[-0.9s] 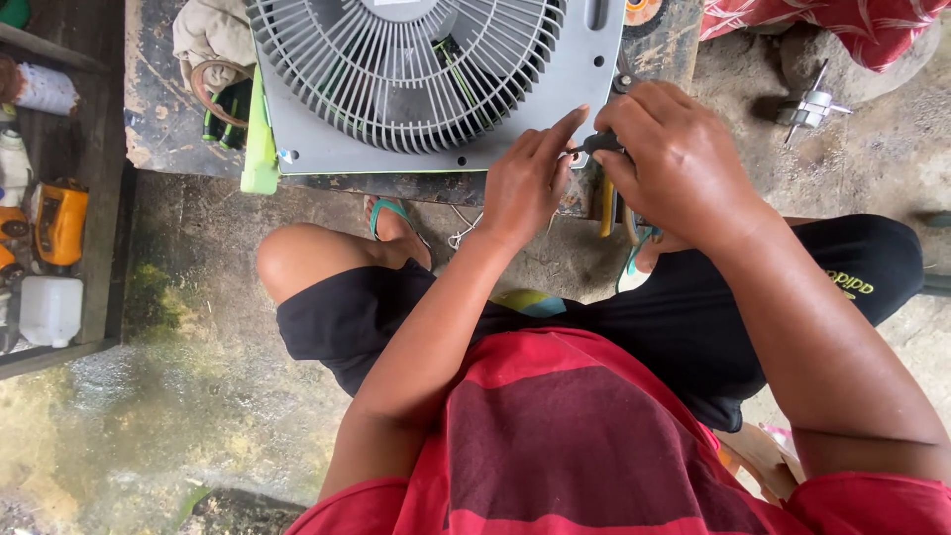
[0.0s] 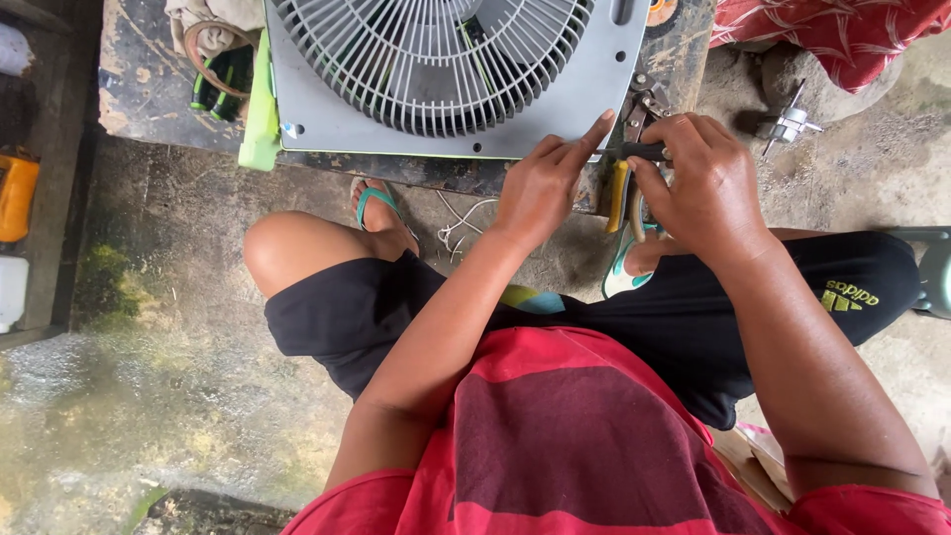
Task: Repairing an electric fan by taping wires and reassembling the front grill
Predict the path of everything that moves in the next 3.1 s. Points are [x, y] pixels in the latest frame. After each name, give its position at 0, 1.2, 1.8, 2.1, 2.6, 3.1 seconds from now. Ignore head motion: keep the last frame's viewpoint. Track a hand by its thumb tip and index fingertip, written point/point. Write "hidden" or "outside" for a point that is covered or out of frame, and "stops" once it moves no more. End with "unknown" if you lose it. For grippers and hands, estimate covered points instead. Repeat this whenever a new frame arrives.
black-handled screwdriver: [639, 150] [629, 147] [616, 151] stops
left hand: [576, 157]/[608, 117] [566, 168]/[584, 122] [568, 167]/[580, 122] [567, 166]/[583, 127] [576, 162]/[578, 153] [577, 162]/[579, 155]
right hand: [636, 158]/[649, 138] [634, 155]/[643, 138] [634, 163]/[624, 151] [648, 171]/[621, 160] [627, 163]/[629, 160] [624, 163]/[622, 155]

